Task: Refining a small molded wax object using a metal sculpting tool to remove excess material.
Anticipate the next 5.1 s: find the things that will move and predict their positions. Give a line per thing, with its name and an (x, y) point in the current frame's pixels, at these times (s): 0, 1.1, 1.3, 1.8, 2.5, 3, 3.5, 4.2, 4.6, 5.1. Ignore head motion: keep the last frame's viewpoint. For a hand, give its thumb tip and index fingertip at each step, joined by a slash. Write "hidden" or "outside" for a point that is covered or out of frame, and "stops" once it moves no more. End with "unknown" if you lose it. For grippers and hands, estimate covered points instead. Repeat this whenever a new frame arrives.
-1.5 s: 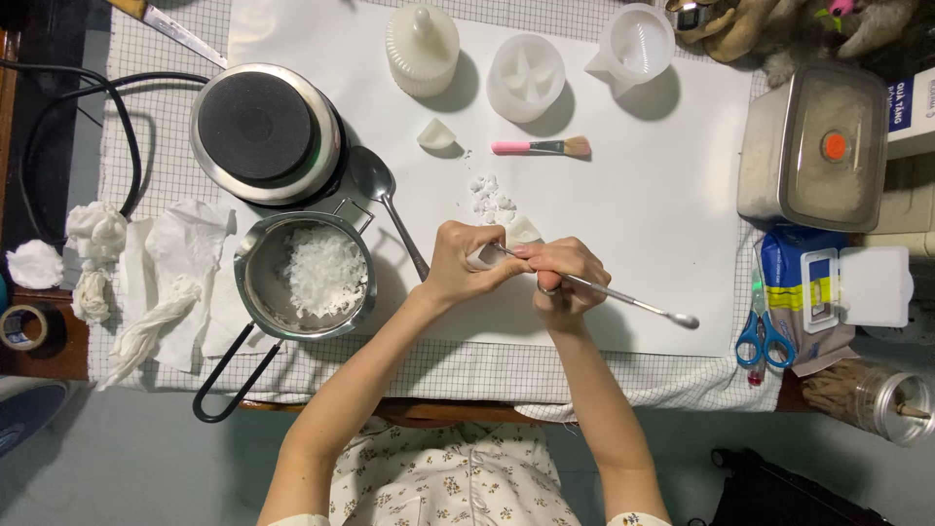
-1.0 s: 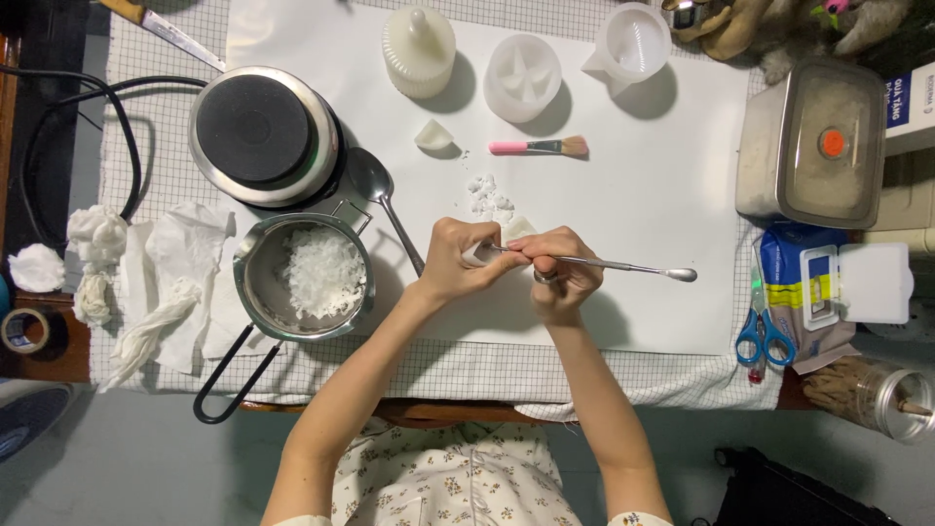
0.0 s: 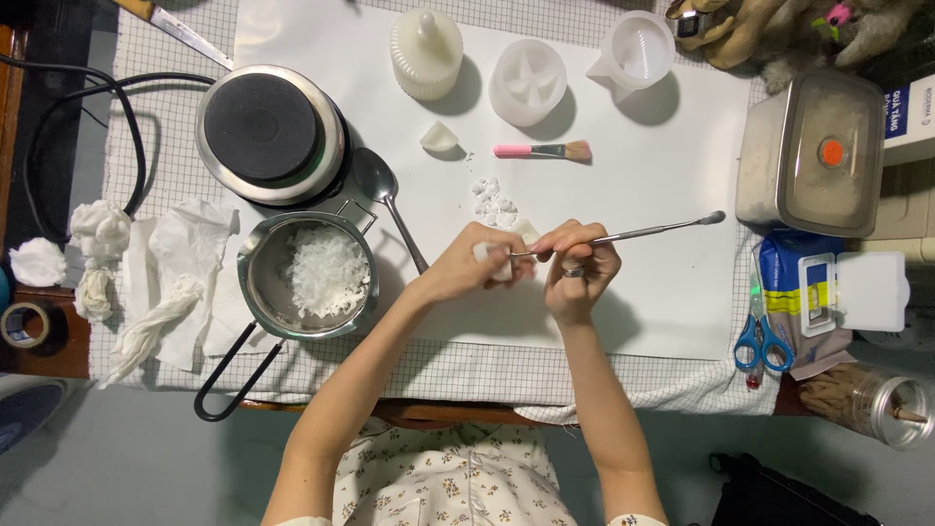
metal sculpting tool: (617, 237) (600, 269) (584, 260) (496, 251) (483, 220) (472, 229) (466, 235) (475, 230) (479, 234) (480, 224)
small white wax wedge: (494, 260) (491, 226) (474, 217) (458, 217) (462, 197) (458, 203) (456, 205) (460, 205) stops
left hand: (513, 253)/(522, 279) (528, 254)/(515, 213) (518, 228)/(500, 199) (475, 199)/(483, 212) (457, 182)/(471, 208) (450, 184)/(467, 217) (444, 178)/(471, 211) (451, 181)/(479, 218) (449, 173)/(481, 212) (454, 175)/(482, 211)
right hand: (586, 251)/(555, 255) (564, 266)/(543, 250) (540, 248)/(527, 242) (501, 274)/(492, 269) (492, 232)/(481, 218) (478, 245)/(473, 229) (469, 247)/(460, 242) (475, 244)/(471, 232) (482, 246)/(471, 241) (485, 236)/(482, 227)

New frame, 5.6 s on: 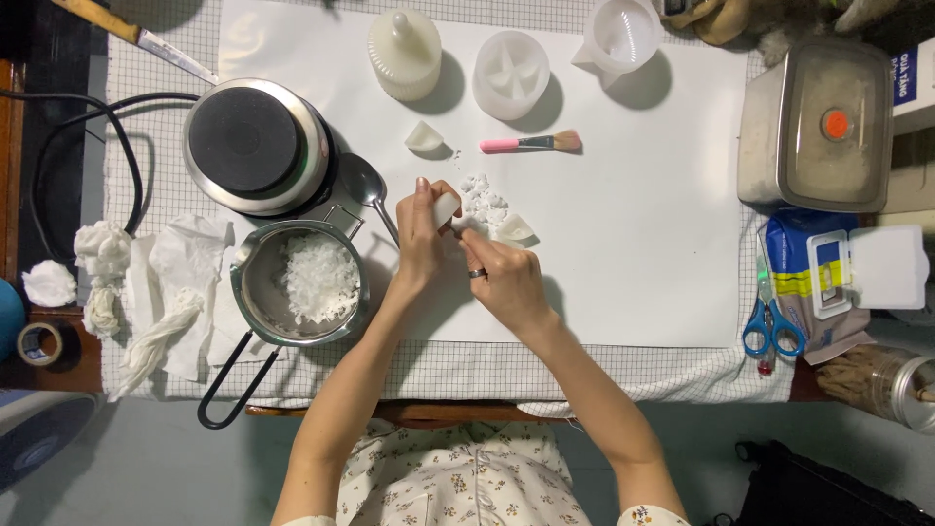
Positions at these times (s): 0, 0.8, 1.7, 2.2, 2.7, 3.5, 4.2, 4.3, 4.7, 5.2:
metal sculpting tool: (459, 232) (454, 243) (500, 222) (576, 235) (557, 247) (535, 251) (600, 215) (603, 219) (601, 215) (585, 232)
small white wax wedge: (444, 209) (440, 216) hidden hidden (471, 187) (475, 193) (550, 179) stops
small white wax wedge: (514, 229) (514, 229) (514, 229) (514, 229) (514, 229) (514, 229) (514, 229) (514, 229) (520, 238) (477, 200)
left hand: (424, 180)/(463, 217) (416, 186)/(461, 220) (471, 189)/(469, 189) (451, 179)/(474, 179) (468, 191)/(470, 146) (466, 183)/(480, 176) (528, 262)/(521, 208) (523, 264)/(516, 211) (522, 256)/(527, 229) (463, 211)/(497, 201)
right hand: (461, 246)/(460, 240) (455, 244)/(457, 267) (501, 225)/(502, 232) (507, 216)/(555, 242) (516, 210)/(520, 217) (490, 232)/(489, 236) (554, 191)/(564, 181) (559, 193)/(568, 185) (563, 185)/(578, 185) (547, 198)/(546, 200)

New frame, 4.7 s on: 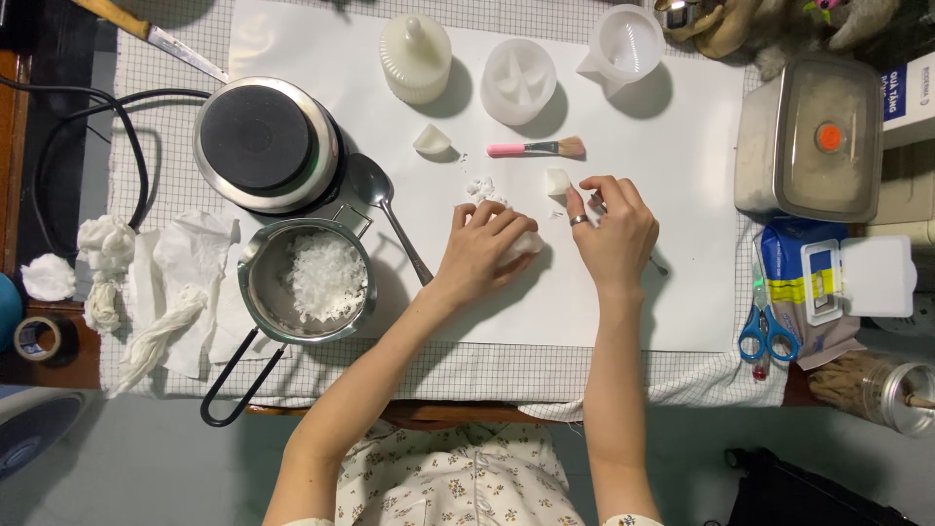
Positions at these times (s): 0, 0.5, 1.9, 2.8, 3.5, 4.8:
metal sculpting tool: (606, 219) (593, 235) (533, 243) (545, 245) (557, 243) (556, 244)
small white wax wedge: (526, 241) (486, 202) (468, 207) (478, 210) (486, 217) (485, 218)
left hand: (527, 259)/(533, 231) (472, 213)/(506, 204) (471, 199)/(483, 192) (501, 217)/(489, 199) (516, 232)/(499, 209) (500, 234)/(498, 211)
right hand: (569, 190)/(584, 190) (556, 202)/(554, 204) (499, 232)/(491, 228) (506, 236)/(504, 240) (516, 226)/(514, 234) (512, 231)/(510, 234)

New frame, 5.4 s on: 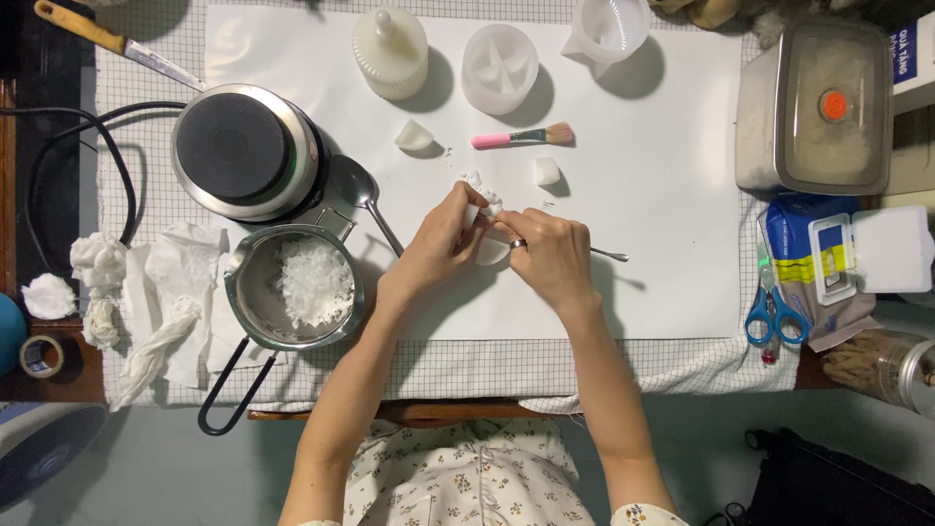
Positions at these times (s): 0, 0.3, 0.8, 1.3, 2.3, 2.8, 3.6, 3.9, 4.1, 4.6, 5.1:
metal sculpting tool: (544, 235) (542, 233) (535, 231) (539, 231) (572, 223) (563, 216) (541, 242) (535, 242) stops
small white wax wedge: (470, 216) (468, 214) hidden hidden (472, 190) (484, 195) (479, 203) (475, 206) (469, 202) (478, 206) (468, 202)
left hand: (485, 227)/(482, 209) (488, 226)/(480, 209) (466, 189)/(473, 215) (461, 184)/(476, 228) (448, 174)/(486, 162) (490, 210)/(487, 162) (479, 197)/(503, 177) (458, 188)/(502, 186) (449, 184)/(495, 171) (459, 191)/(500, 181) (445, 187)/(488, 173)
right hand: (494, 224)/(499, 226) (493, 222)/(498, 227) (488, 222)/(487, 225) (487, 218)/(488, 219) (501, 212)/(545, 231) (532, 191)/(530, 192) (498, 217)/(498, 218) (490, 219)/(496, 223) (498, 217)/(500, 221) (494, 219)/(498, 224) (490, 218)/(494, 224)

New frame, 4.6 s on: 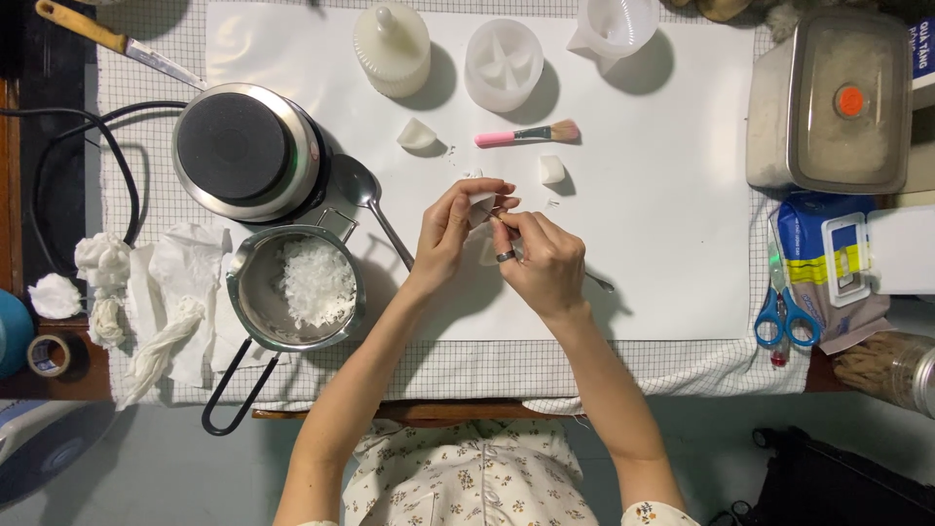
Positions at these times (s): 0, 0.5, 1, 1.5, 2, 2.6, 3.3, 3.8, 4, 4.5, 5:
small white wax wedge: (481, 207) (470, 203) (478, 207) (471, 208) (477, 206) (464, 201) (476, 207) (474, 203) (482, 205) (474, 210) (467, 189)
left hand: (461, 193)/(503, 182) (446, 189)/(491, 174) (462, 198)/(500, 187) (447, 194)/(493, 191) (462, 196)/(501, 183) (434, 185)/(485, 167) (458, 197)/(498, 186) (455, 192)/(495, 170) (469, 198)/(503, 177) (448, 193)/(499, 185) (443, 184)/(470, 152)
right hand: (497, 220)/(501, 226) (492, 220)/(497, 226) (493, 221)/(498, 227) (487, 224)/(494, 230) (494, 220)/(497, 224) (493, 222)/(500, 223) (490, 222)/(498, 225) (494, 216)/(501, 222) (493, 217)/(500, 223) (493, 222)/(499, 225) (519, 209)/(516, 219)

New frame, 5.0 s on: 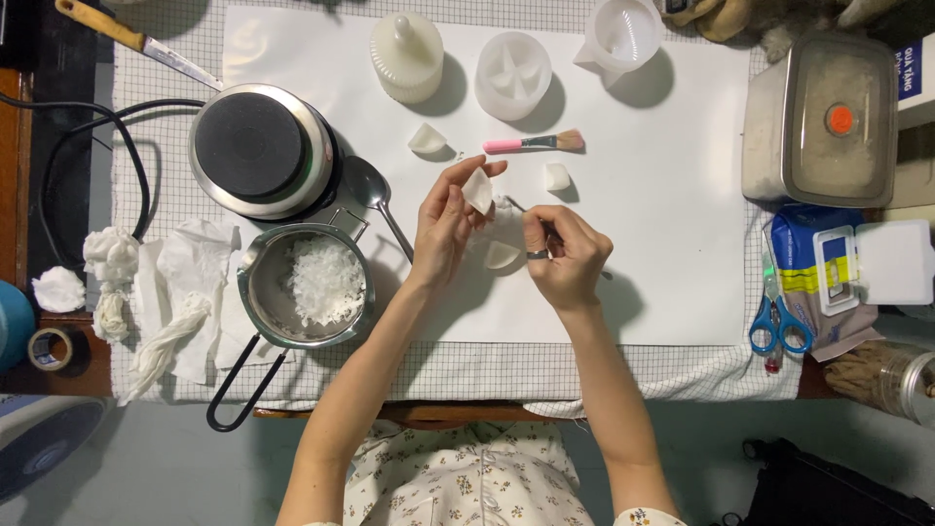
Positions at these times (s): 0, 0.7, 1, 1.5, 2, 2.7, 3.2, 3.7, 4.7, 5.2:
metal sculpting tool: (555, 237) (561, 226) (563, 226) (563, 241) (553, 228) (558, 227) (539, 228) (526, 221) (521, 238) (517, 234)
small white wax wedge: (478, 191) (477, 191) (486, 202) (469, 200) (476, 201) (485, 202) (470, 195) (454, 175) (459, 192) (454, 195)
left hand: (456, 186)/(481, 156) (495, 211)/(493, 166) (500, 221)/(489, 178) (439, 180)/(492, 181) (457, 189)/(496, 189) (466, 201)/(498, 184) (466, 197)/(473, 178) (464, 179)/(461, 157) (486, 199)/(469, 175) (441, 183)/(463, 161)
right hand: (528, 211)/(525, 221) (544, 201)/(521, 176) (543, 203)/(520, 185) (521, 210)/(514, 205) (538, 206)/(521, 172) (550, 200)/(554, 176) (522, 209)/(514, 189) (517, 210)/(517, 203) (497, 224)/(494, 218) (501, 222)/(493, 215)

